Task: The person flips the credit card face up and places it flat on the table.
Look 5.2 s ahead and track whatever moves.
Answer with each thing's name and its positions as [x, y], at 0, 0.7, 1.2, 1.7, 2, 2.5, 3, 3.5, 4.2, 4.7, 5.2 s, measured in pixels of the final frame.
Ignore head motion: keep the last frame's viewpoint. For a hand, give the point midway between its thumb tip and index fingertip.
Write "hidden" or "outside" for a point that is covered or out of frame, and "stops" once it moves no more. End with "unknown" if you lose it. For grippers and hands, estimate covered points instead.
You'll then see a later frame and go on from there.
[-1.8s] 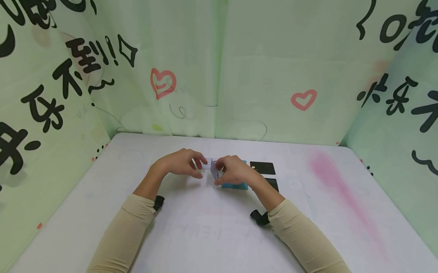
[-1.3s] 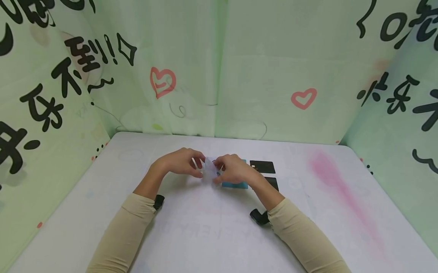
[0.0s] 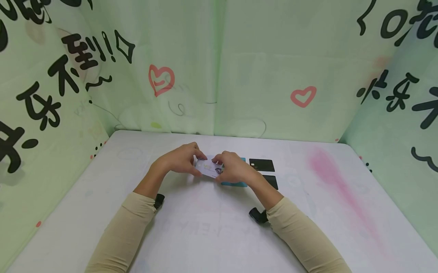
pale lilac credit card: [209, 168] [208, 170] [207, 172] [205, 174] [205, 174] [204, 176] [204, 176] [205, 177] [208, 179] stops
left hand: [210, 168] [206, 169] [204, 172] [203, 175] [202, 175] [202, 175] [202, 174] [202, 174] [209, 170] [219, 168] [230, 167]
right hand: [220, 171] [221, 172] [220, 173] [220, 175] [220, 175] [220, 176] [220, 176] [221, 175] [225, 172] [234, 170] [245, 169]

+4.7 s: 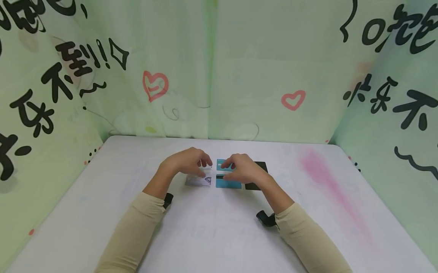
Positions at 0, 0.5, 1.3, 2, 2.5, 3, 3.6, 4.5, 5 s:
left hand: [214, 170] [224, 170] [228, 174] [229, 178] [230, 180] [229, 180] stops
right hand: [228, 172] [239, 171] [244, 175] [243, 180] stops

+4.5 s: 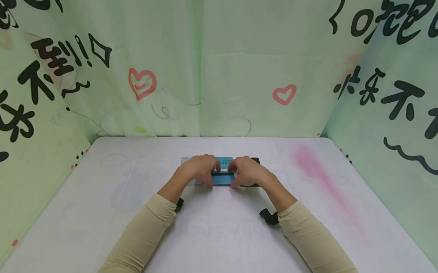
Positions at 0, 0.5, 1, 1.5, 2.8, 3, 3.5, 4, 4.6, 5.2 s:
blue VIP credit card: [223, 179] [223, 176] [222, 172] [223, 170] [230, 171] [231, 172] stops
left hand: [222, 176] [221, 175] [221, 171] [221, 169] stops
right hand: [236, 177] [236, 176] [238, 172] [239, 170] [241, 167] [241, 166] [241, 163] [242, 165] [239, 169] [238, 172]

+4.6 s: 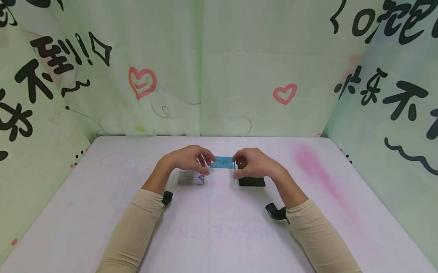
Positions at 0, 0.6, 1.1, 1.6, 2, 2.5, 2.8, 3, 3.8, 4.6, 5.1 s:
blue VIP credit card: [235, 170] [233, 170] [230, 170] [228, 170] [225, 170] [225, 171] [225, 171] [225, 171] [222, 172] [222, 176] [222, 177]
left hand: [218, 167] [218, 167] [218, 168] [219, 168] [220, 168] [223, 168] [223, 169] [223, 170] [221, 170] [220, 175] [220, 176]
right hand: [239, 169] [238, 172] [235, 175] [235, 173] [234, 174] [233, 173] [233, 173] [232, 173] [235, 173] [236, 177] [236, 177]

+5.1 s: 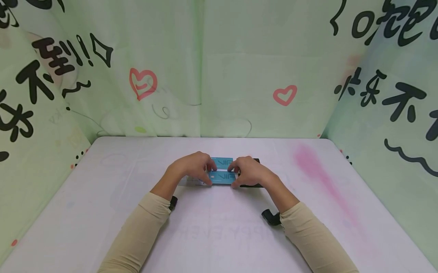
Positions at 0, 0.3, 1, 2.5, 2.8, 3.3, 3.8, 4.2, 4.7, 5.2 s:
left hand: [220, 177] [220, 178] [220, 177] [228, 174] [230, 174] [240, 174] [247, 175] [249, 176] [249, 177] [248, 180]
right hand: [236, 178] [236, 178] [236, 178] [246, 175] [249, 175] [257, 176] [261, 178] [263, 176] [265, 177] [264, 180]

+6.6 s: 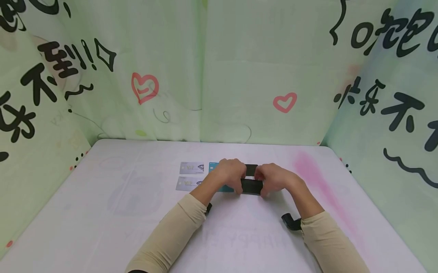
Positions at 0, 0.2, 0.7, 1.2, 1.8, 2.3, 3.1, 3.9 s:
black credit card: [252, 187] [252, 185] [251, 183] [252, 181] [254, 181] [258, 181] [264, 182] [266, 180]
right hand: [264, 186] [264, 186] [264, 184] [266, 182] [267, 180] [271, 179] [276, 178] [276, 173]

